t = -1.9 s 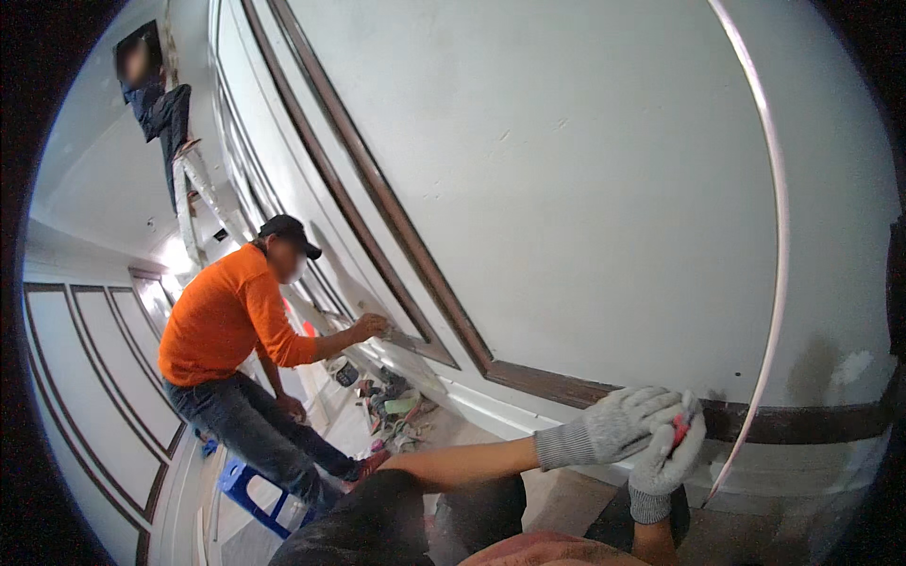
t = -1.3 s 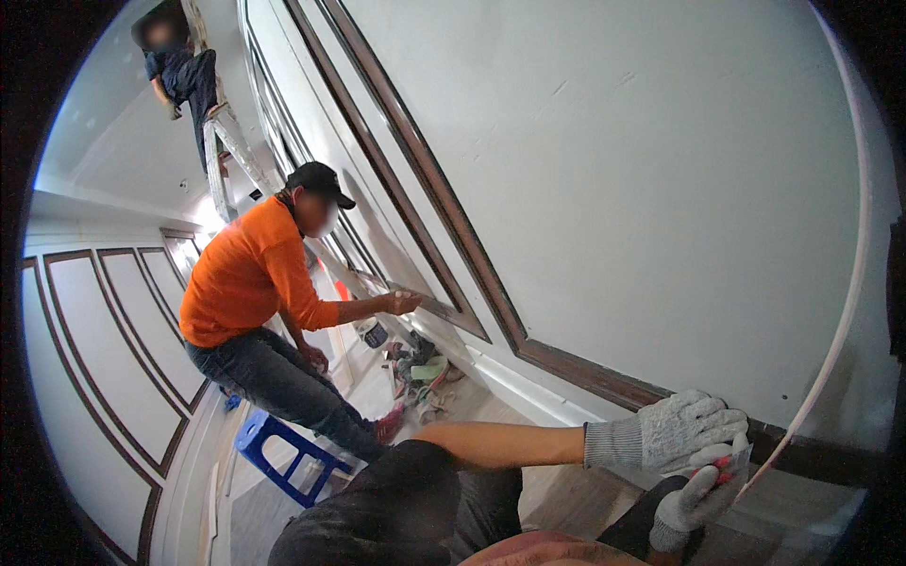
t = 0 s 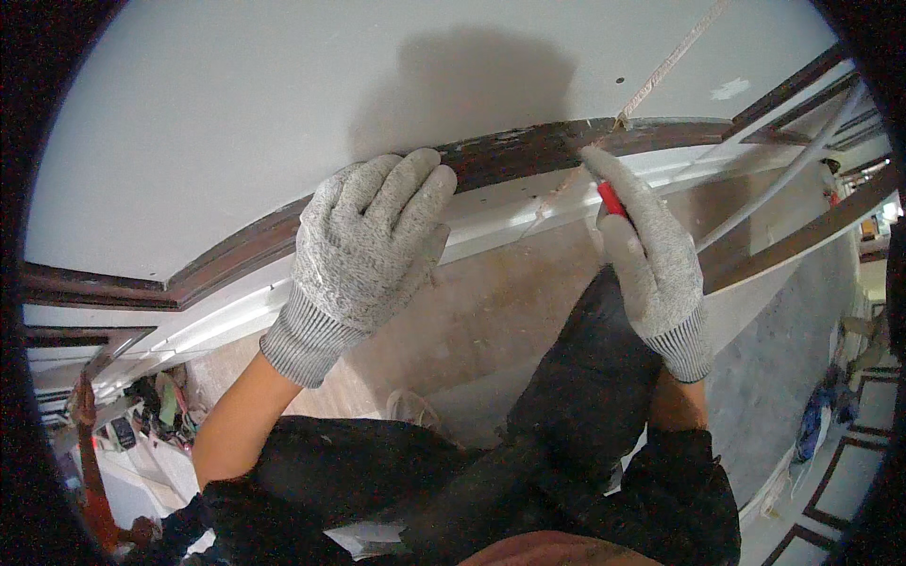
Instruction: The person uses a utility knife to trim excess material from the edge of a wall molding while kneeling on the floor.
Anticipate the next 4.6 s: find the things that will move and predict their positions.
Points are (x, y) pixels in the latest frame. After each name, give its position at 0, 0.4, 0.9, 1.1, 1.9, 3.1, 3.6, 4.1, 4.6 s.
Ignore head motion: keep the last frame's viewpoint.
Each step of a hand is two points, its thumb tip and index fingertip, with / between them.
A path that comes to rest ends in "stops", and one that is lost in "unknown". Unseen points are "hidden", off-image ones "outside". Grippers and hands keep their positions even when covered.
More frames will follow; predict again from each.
red utility knife: (610, 200) (556, 202) (504, 208) (515, 203) (506, 205) (543, 188) (537, 195) (543, 190) (562, 185)
left hand: (433, 227)/(445, 170) (445, 239)/(460, 182) (448, 244)/(455, 190) stops
right hand: (614, 214)/(604, 153) (556, 234)/(542, 161) (516, 234)/(500, 169) (531, 231)/(511, 166) (519, 231)/(504, 168) (544, 215)/(537, 161) (554, 214)/(542, 160) (553, 208)/(543, 151) (571, 203)/(561, 152)

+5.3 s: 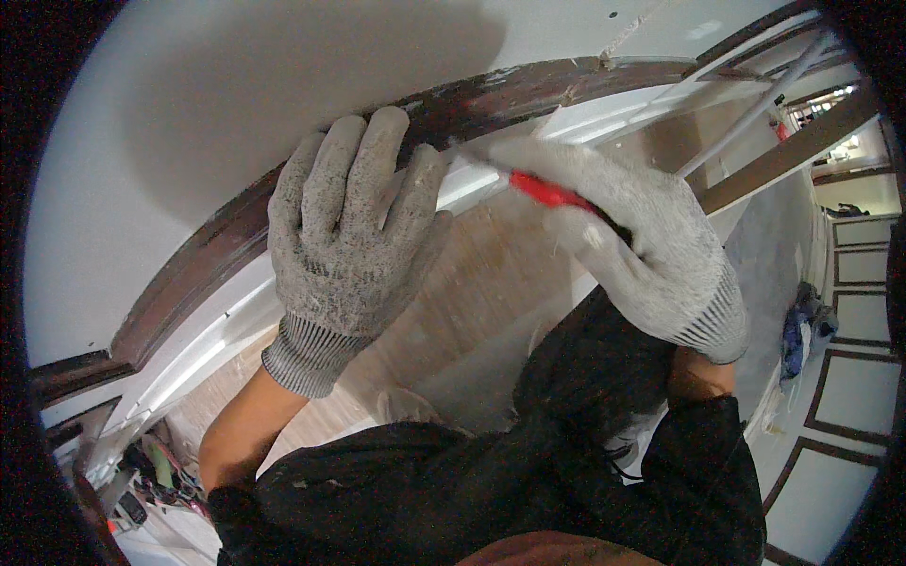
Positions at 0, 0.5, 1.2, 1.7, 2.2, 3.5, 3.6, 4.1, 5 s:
red utility knife: (544, 192) (609, 136) (597, 165) (650, 161) (718, 125) (675, 110) (667, 114) (602, 158) (502, 175)
left hand: (424, 212)/(427, 154) (530, 152)/(541, 92) (497, 158)/(505, 89) (555, 155)/(577, 99) (512, 168)/(533, 83) (495, 150)/(520, 95) (471, 158)/(492, 102) (462, 203)/(452, 160) (412, 217)/(416, 143)
right hand: (573, 209)/(532, 146) (633, 192)/(591, 104) (619, 209)/(572, 114) (660, 206)/(636, 104) (740, 135)/(689, 70) (697, 113)/(657, 62) (691, 118)/(652, 68) (618, 185)/(577, 132) (531, 197)/(487, 124)

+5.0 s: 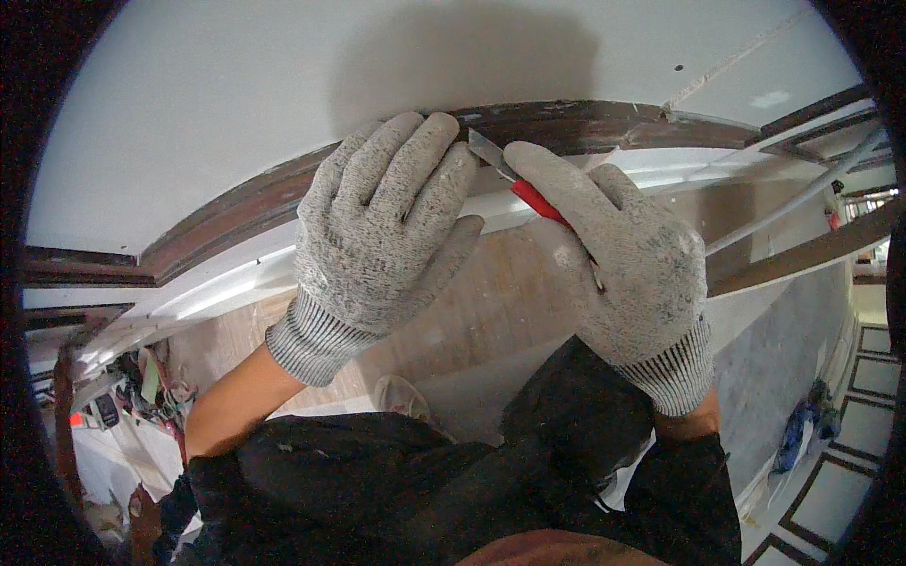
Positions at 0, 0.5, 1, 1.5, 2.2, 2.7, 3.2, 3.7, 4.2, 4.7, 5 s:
red utility knife: (537, 201) (507, 185) (508, 178) (509, 189) (523, 182) (516, 182) (543, 170) (576, 176) (728, 155) (698, 151) (726, 143)
left hand: (449, 220)/(466, 153) (461, 230)/(461, 145) (455, 238)/(477, 142) (460, 240)/(476, 144) (457, 241)/(459, 155) (456, 237)/(460, 154) (460, 238)/(449, 159) (461, 239)/(452, 163) (580, 212)/(587, 144) (580, 199)/(602, 130) (466, 217)/(489, 129)
right hand: (559, 228)/(534, 150) (530, 212)/(515, 147) (531, 210)/(522, 142) (529, 219)/(526, 145) (547, 227)/(535, 149) (531, 223)/(522, 148) (551, 216)/(541, 141) (586, 213)/(591, 152) (725, 185)/(726, 109) (703, 183)/(703, 99) (728, 175)/(726, 99)

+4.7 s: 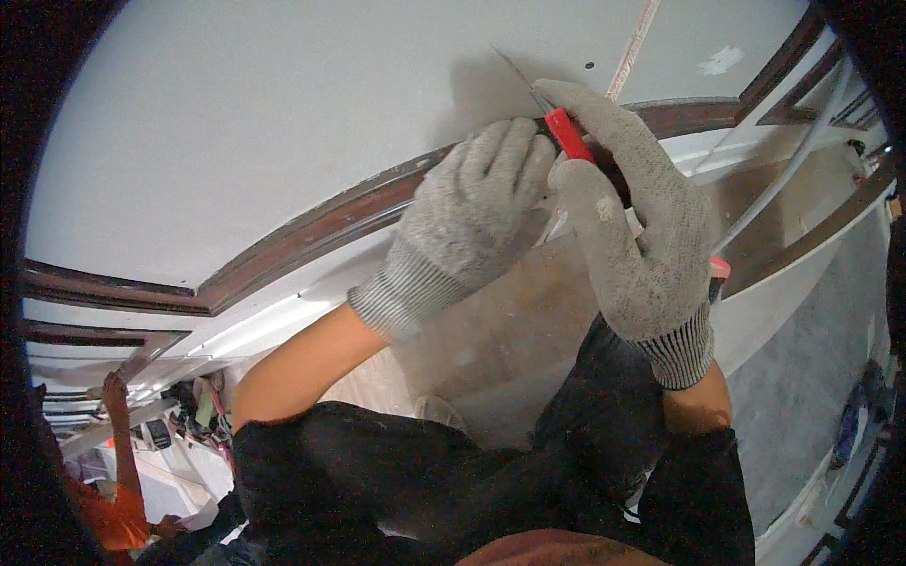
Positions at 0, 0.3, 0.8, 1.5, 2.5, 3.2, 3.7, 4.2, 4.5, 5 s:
red utility knife: (571, 140) (601, 121) (621, 108) (532, 102) (480, 187) (610, 196) (567, 183) (559, 228) (482, 215) (467, 219)
left hand: (538, 210)/(538, 145) (443, 241)/(441, 168) (442, 257)/(433, 178) (447, 250)/(443, 171) (375, 237)/(374, 202) (280, 235)/(269, 230) (504, 197)/(507, 179) (441, 187)/(461, 195) (452, 187)/(476, 195) (432, 183)/(458, 178)
right hand: (583, 166)/(564, 92) (609, 150)/(593, 80) (629, 139)/(618, 66) (537, 121)/(523, 55) (498, 184)/(459, 153) (612, 189)/(599, 144) (563, 194)/(557, 136) (544, 238)/(546, 205) (485, 244)/(478, 171) (470, 243)/(461, 183)

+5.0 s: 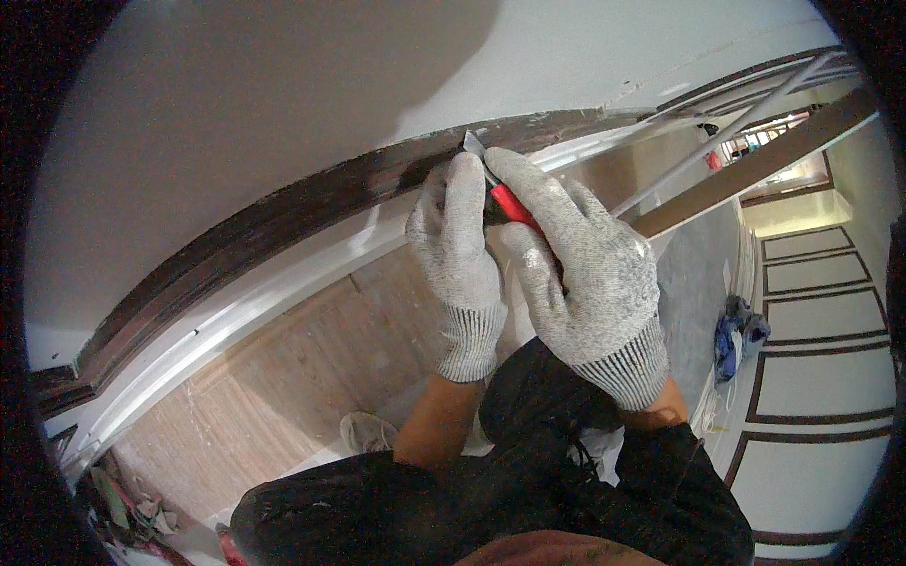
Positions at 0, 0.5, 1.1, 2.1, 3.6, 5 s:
red utility knife: (512, 207) (516, 199) (513, 197) (515, 194) (532, 187) (522, 190)
left hand: (461, 160)/(479, 157) (479, 163)/(488, 175) (470, 153)/(488, 170) (478, 153)/(495, 166) (496, 149)/(509, 165) (503, 157)/(516, 167)
right hand: (526, 234)/(514, 165) (532, 227)/(515, 158) (533, 223)/(518, 158) (534, 217)/(524, 158) (544, 212)/(537, 153) (538, 215)/(530, 150)

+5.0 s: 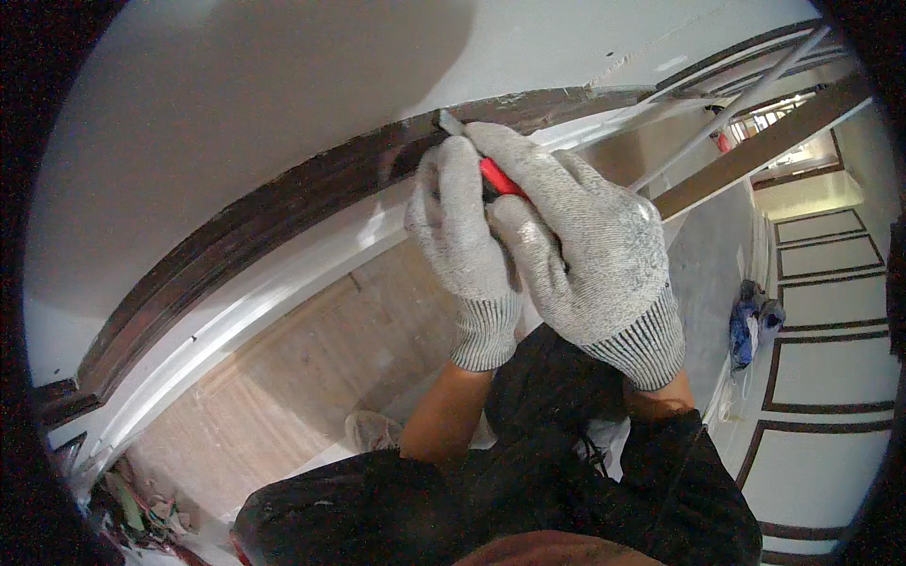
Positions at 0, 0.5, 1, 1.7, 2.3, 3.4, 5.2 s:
red utility knife: (497, 180) (497, 171) (535, 162) (544, 159) (536, 165) (539, 170) (550, 161)
left hand: (472, 145)/(492, 155) (462, 147)/(483, 151) (490, 134)/(509, 144) (509, 142)/(510, 131) (512, 147)/(505, 128) (507, 139)/(522, 155) (526, 144)/(526, 132)
right hand: (513, 206)/(502, 135) (517, 198)/(503, 134) (537, 191)/(529, 132) (551, 185)/(538, 129) (553, 188)/(543, 131) (552, 193)/(543, 133) (562, 186)/(549, 130)

